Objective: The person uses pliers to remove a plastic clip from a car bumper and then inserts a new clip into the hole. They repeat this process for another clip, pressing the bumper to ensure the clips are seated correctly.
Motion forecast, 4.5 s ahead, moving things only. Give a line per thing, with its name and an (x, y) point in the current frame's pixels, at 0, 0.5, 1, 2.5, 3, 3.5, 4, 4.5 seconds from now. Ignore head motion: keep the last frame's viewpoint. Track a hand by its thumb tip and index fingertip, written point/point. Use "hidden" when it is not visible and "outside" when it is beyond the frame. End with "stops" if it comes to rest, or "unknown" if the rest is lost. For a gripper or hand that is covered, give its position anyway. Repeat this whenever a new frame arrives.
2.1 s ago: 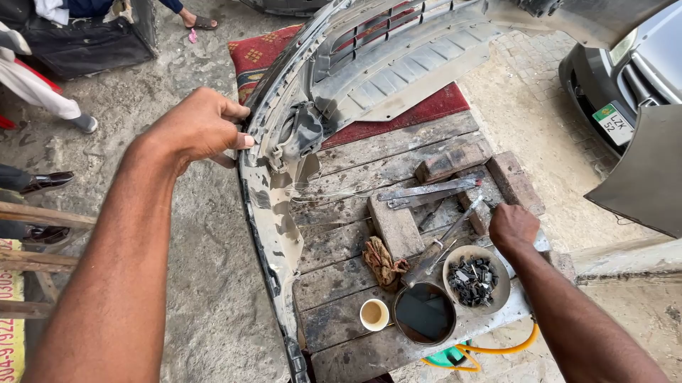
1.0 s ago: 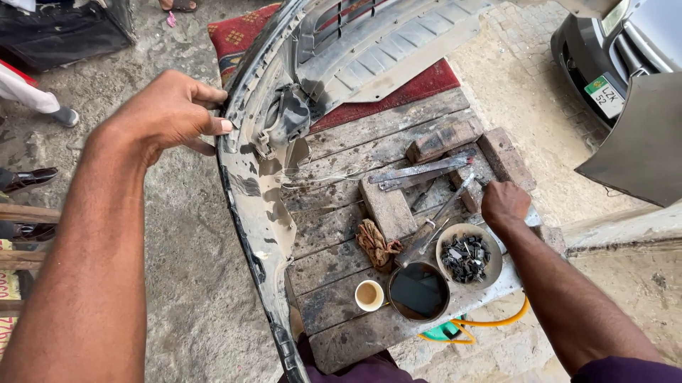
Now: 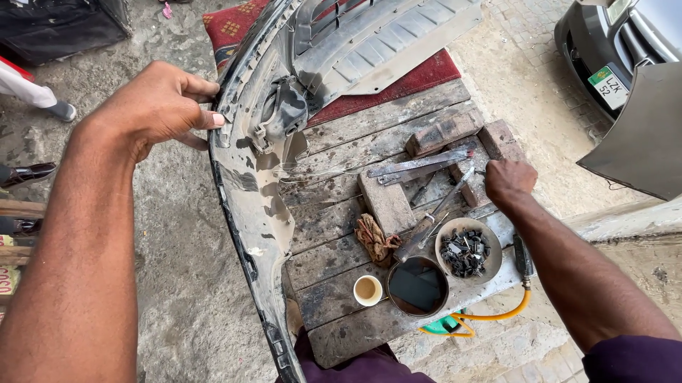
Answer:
red-handled pliers: (486, 174) (492, 175) (499, 176) (500, 183) (502, 186) (498, 189) (499, 188) (466, 157)
right hand: (495, 166)/(496, 187) (492, 158)/(496, 176) (502, 184)/(497, 174) (504, 190)/(507, 191) (506, 193)/(507, 198) (498, 194)/(500, 200) (498, 193)/(502, 200) (458, 164)/(461, 169)

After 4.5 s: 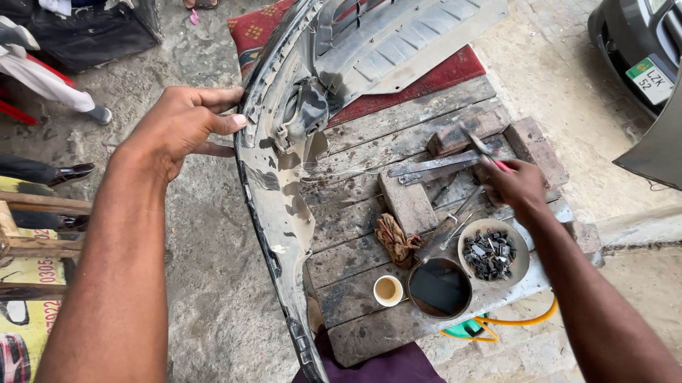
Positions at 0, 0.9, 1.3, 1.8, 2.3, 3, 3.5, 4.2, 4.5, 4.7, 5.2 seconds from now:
red-handled pliers: (490, 156) (295, 172) (285, 174) (275, 171) (277, 171) (275, 174) (270, 173) stops
left hand: (240, 130)/(244, 92) (246, 126)/(245, 89) (245, 125)/(245, 90) (258, 128)/(244, 93) (263, 132)/(239, 97) (247, 136)/(241, 108) (242, 135)/(239, 107) stops
right hand: (482, 163)/(485, 169) (308, 157)/(300, 185) (294, 159)/(280, 183) (282, 162)/(268, 183) (284, 162)/(270, 182) (280, 167)/(271, 184) (273, 163)/(273, 181) (277, 165)/(262, 182) stops

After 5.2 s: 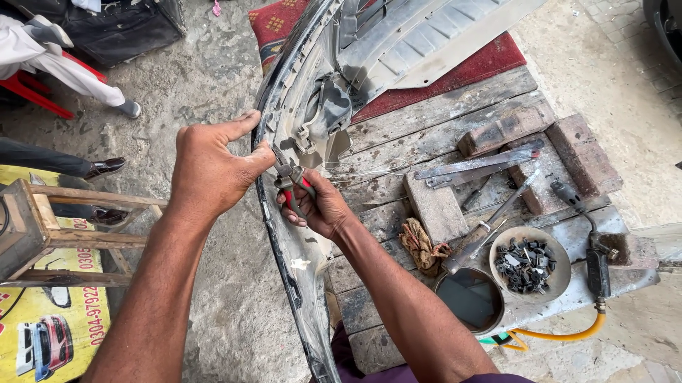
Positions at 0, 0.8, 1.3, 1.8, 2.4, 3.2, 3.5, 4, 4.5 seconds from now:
right hand: (299, 170)/(281, 184) (300, 169)/(283, 184) (306, 166)/(293, 192) (292, 200)/(279, 188) (298, 194)/(285, 187) (298, 195)/(286, 189) (299, 195)/(287, 189) (300, 195)/(291, 192) (300, 195)/(291, 193)

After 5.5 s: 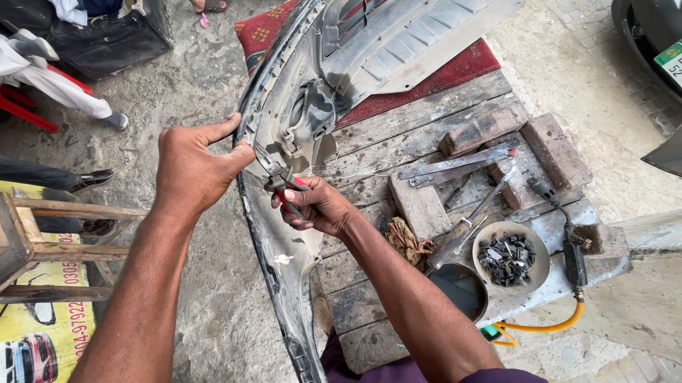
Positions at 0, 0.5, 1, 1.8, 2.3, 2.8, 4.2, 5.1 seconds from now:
grey car bumper: (313, 91) (313, 97) (316, 100) (280, 106) (271, 91) (287, 99) (295, 94) (292, 100)
red-handled pliers: (283, 183) (391, 193) (414, 217) stops
right hand: (285, 194)/(276, 194) (377, 193)/(381, 192) (438, 221)/(441, 223) (331, 197)/(345, 214) (282, 92)/(264, 127) (272, 202)/(254, 141) (285, 105)/(265, 126) (289, 150)/(300, 144)

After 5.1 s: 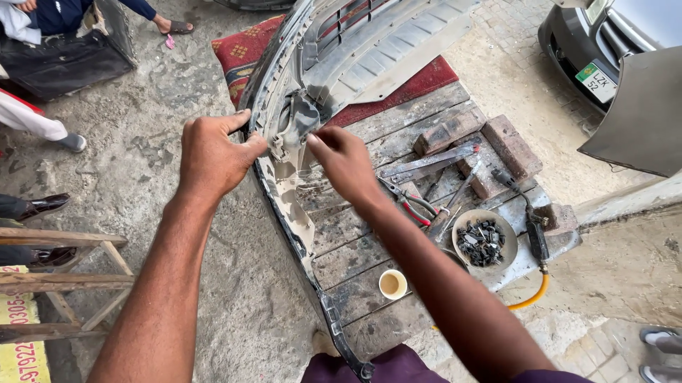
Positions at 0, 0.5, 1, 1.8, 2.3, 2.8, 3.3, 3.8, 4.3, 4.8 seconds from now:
grey car bumper: (300, 96) (300, 98) (309, 92) (304, 89) (306, 90) (306, 81) (306, 82) (303, 91) (304, 87) (303, 84)
right hand: (300, 140)/(305, 137) (436, 290)/(435, 290) (301, 160)/(309, 154) (264, 143)/(272, 115) (295, 96)/(268, 126) (294, 81)/(265, 118) (274, 86)/(266, 120) (254, 100)/(256, 135) (256, 104)/(262, 136) (273, 94)/(268, 126)

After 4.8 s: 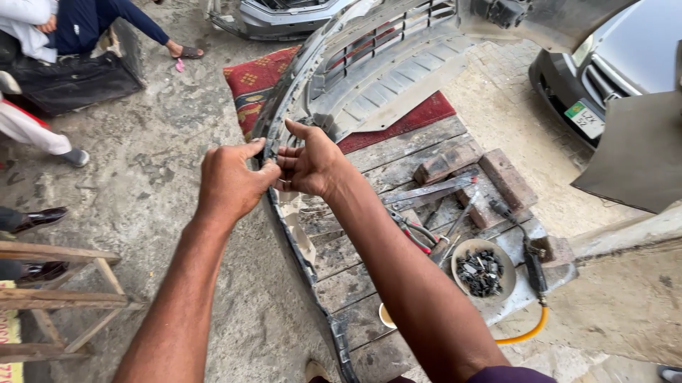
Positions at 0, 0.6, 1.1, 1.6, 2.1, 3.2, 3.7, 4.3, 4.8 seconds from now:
grey car bumper: (314, 114) (315, 111) (309, 112) (309, 112) (309, 112) (309, 116) (309, 116) (296, 122) (293, 128)
left hand: (271, 159)/(266, 141) (270, 162)/(267, 141) (270, 160)/(266, 139) (271, 159)/(268, 138) (273, 156)/(273, 140) (265, 130)/(253, 181) (267, 128)/(256, 184) (257, 125)/(250, 184) (258, 132)/(251, 187)
right hand: (286, 122)/(279, 150) (301, 117)/(284, 146) (276, 131)/(279, 140) (290, 125)/(281, 148) (289, 141)/(287, 151) (282, 155)/(284, 151) (288, 151)/(290, 152) (299, 158)/(271, 142) (298, 175)/(271, 152)

